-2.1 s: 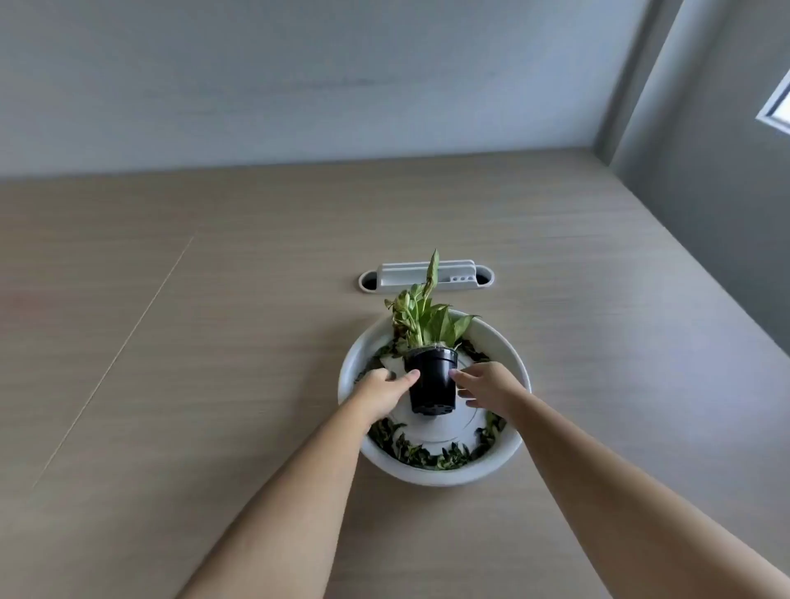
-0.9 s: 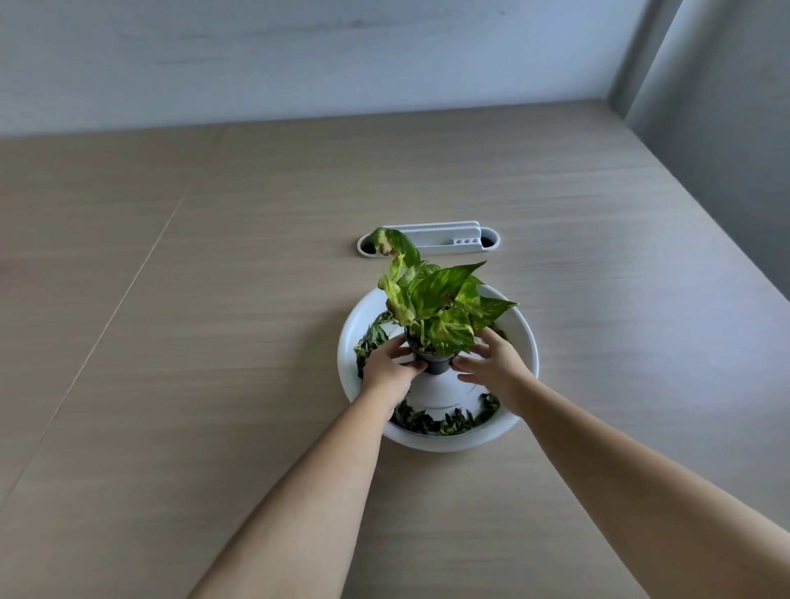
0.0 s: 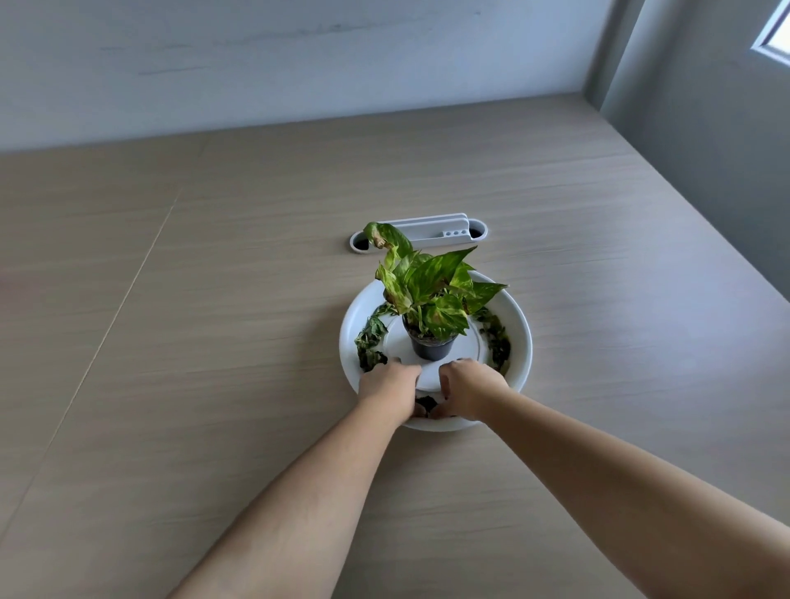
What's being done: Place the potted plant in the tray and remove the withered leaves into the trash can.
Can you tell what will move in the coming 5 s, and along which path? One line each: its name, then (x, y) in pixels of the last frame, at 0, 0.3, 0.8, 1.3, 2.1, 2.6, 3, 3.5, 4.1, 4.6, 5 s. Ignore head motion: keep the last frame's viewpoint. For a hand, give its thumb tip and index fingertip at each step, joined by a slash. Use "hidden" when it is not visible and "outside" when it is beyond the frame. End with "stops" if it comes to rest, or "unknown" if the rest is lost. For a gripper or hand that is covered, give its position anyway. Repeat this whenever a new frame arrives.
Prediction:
clump of withered leaves: (420, 406) (416, 401) (417, 371) outside outside outside hidden hidden hidden hidden hidden
clump of withered leaves: (455, 405) (451, 408) (466, 368) outside outside outside hidden hidden hidden hidden hidden
withered leaf scraps: hidden hidden (482, 390) (482, 390) (482, 390) (482, 390) (482, 390) (482, 390) (482, 390) (467, 402) (475, 397)
left hand: (403, 393)/(409, 386) (402, 388)/(414, 392) (416, 374)/(410, 365) outside outside outside outside (702, 465)/(696, 479) (428, 402)/(431, 368) (428, 397)/(445, 396) (431, 398)/(434, 396)
right hand: (432, 414)/(450, 394) (461, 394)/(451, 397) (464, 369)/(468, 364) outside outside outside outside outside (476, 392)/(477, 377) (472, 391)/(472, 378) (489, 386)/(475, 393)

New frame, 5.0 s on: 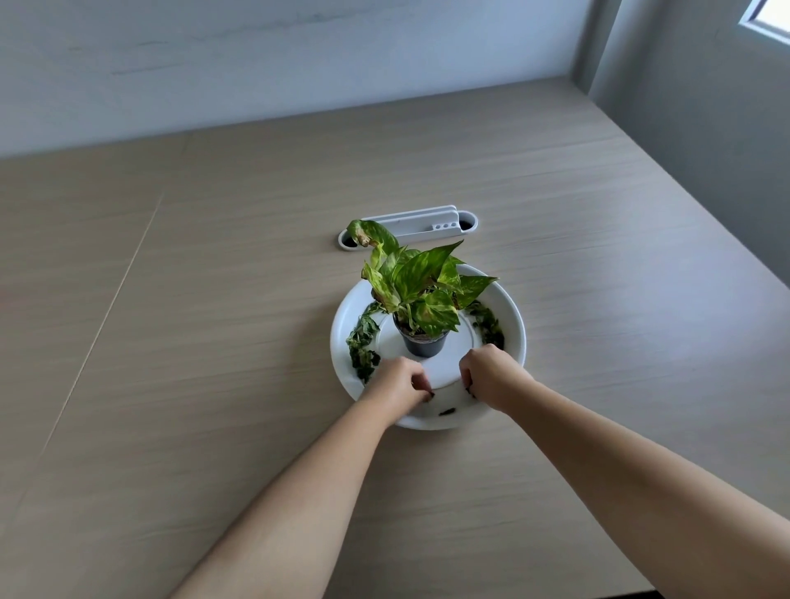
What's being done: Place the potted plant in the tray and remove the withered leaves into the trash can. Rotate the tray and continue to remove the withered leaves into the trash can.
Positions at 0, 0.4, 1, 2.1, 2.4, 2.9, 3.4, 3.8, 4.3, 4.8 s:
withered leaf scraps: (430, 396) (400, 390) (401, 372) outside outside outside hidden hidden hidden hidden
withered leaf scraps: (470, 392) (453, 407) (452, 391) outside outside outside hidden hidden hidden hidden
left hand: (426, 395)/(429, 393) (390, 382)/(406, 367) (396, 374)/(398, 371) outside outside outside outside (690, 450)/(664, 435) (380, 417)/(384, 392) (417, 431)/(416, 408)
right hand: (484, 379)/(471, 388) (459, 398)/(441, 396) (449, 386)/(439, 386) outside outside outside outside outside (478, 418)/(470, 402) (518, 386)/(490, 383)

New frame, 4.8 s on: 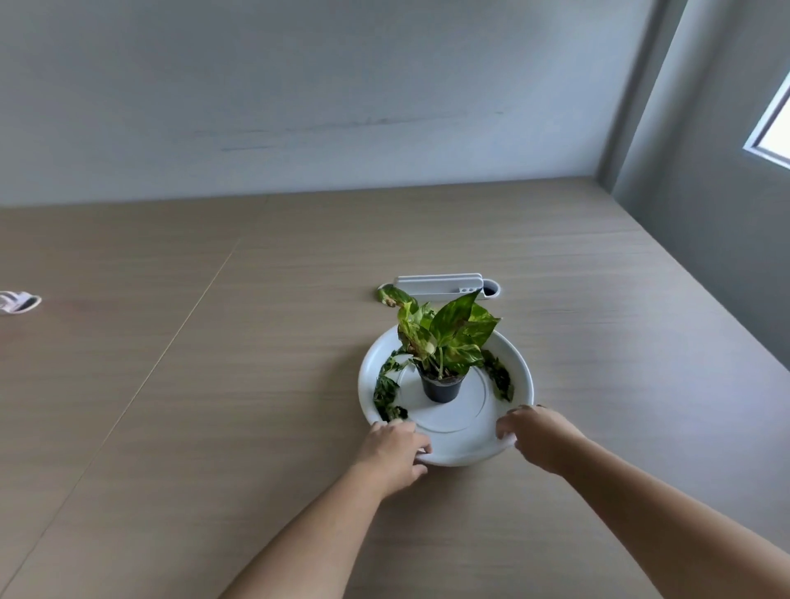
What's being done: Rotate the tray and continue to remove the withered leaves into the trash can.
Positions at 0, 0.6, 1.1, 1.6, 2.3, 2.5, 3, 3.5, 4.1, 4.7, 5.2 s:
clump of withered leaves: (384, 390) (384, 390) (384, 390) (384, 390) (447, 408) (440, 400) (412, 392) outside hidden outside hidden
clump of withered leaves: (394, 411) (394, 411) (394, 411) (394, 411) (471, 427) (478, 416) (489, 396) outside hidden outside hidden
left hand: (425, 464)/(426, 444) (427, 472)/(428, 447) (417, 464)/(420, 441) (409, 452)/(409, 441) (418, 432)/(434, 433) (425, 430)/(432, 428) (424, 415)/(419, 409) (633, 480)/(633, 473) outside outside outside
right hand: (522, 435)/(496, 430) (530, 426)/(511, 421) (519, 437)/(502, 433) (523, 438)/(498, 435) (487, 429)/(476, 429) (485, 420)/(476, 418) (499, 405)/(500, 400) (758, 504)/(765, 497) unknown

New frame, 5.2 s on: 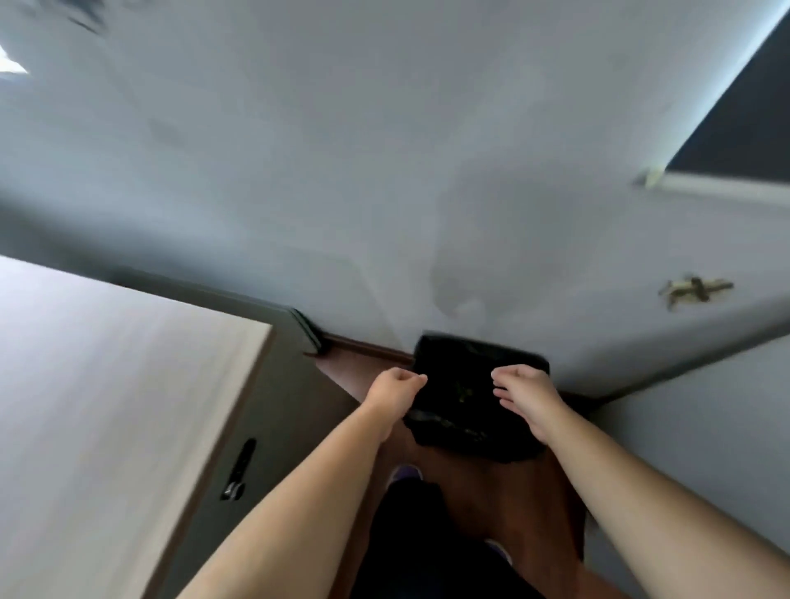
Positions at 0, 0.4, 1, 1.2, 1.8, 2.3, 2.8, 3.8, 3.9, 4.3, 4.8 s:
left hand: (425, 377)/(422, 386) (115, 449)/(121, 457) outside outside outside outside outside outside outside outside outside
right hand: (492, 375)/(489, 377) (261, 405)/(254, 417) outside outside outside outside outside outside outside outside outside

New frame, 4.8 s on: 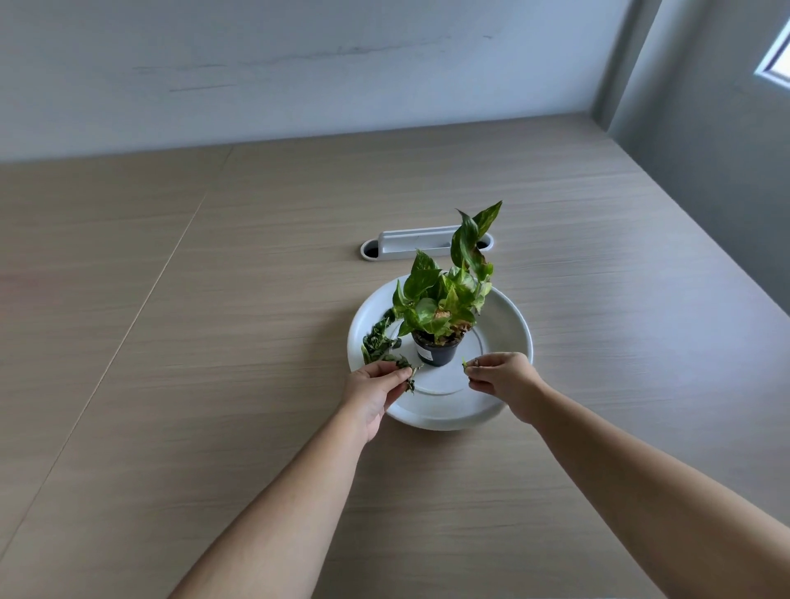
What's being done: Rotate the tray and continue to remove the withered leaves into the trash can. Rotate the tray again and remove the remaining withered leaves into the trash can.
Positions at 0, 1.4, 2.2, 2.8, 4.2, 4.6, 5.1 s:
withered leaf scraps: (407, 374) outside hidden hidden hidden hidden hidden
withered leaf scraps: (470, 366) outside hidden hidden hidden hidden hidden
left hand: (411, 373)/(400, 368) outside outside (656, 443)/(641, 438) (414, 431)/(413, 400) (428, 437)/(413, 417) (414, 408)/(429, 395)
right hand: (463, 371)/(465, 367) outside outside outside (508, 424)/(485, 388) (519, 395)/(492, 395) (464, 407)/(458, 391)

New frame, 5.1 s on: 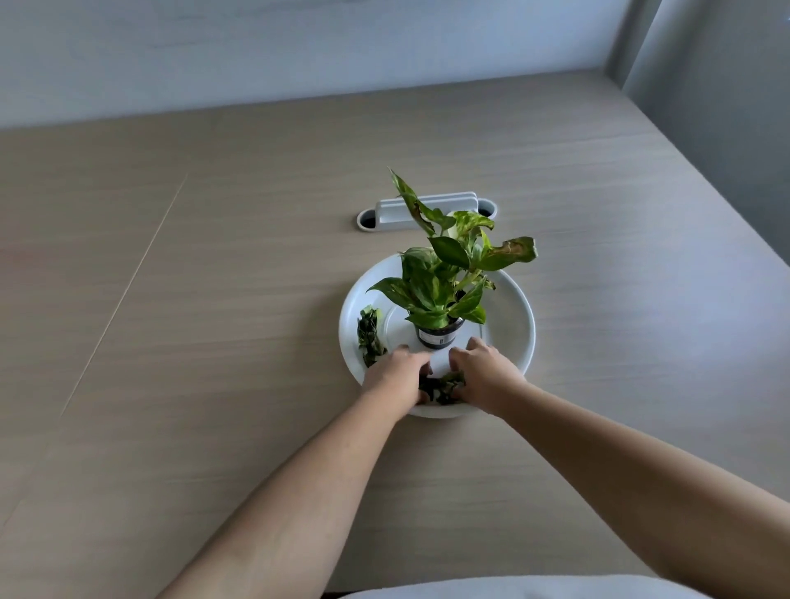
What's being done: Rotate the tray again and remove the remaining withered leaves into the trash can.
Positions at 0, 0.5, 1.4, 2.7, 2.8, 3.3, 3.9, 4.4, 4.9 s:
clump of withered leaves: (430, 388) (401, 367) outside hidden hidden hidden hidden hidden hidden
clump of withered leaves: (453, 385) (467, 359) outside hidden hidden hidden hidden hidden hidden
left hand: (412, 385)/(427, 372) (402, 367)/(404, 358) outside outside outside outside (412, 399)/(408, 370) (417, 382)/(423, 371) (403, 386)/(417, 387)
right hand: (463, 383)/(457, 367) (471, 365)/(469, 358) outside outside outside outside (522, 391)/(516, 386) (437, 384)/(468, 366) (440, 389)/(452, 372)

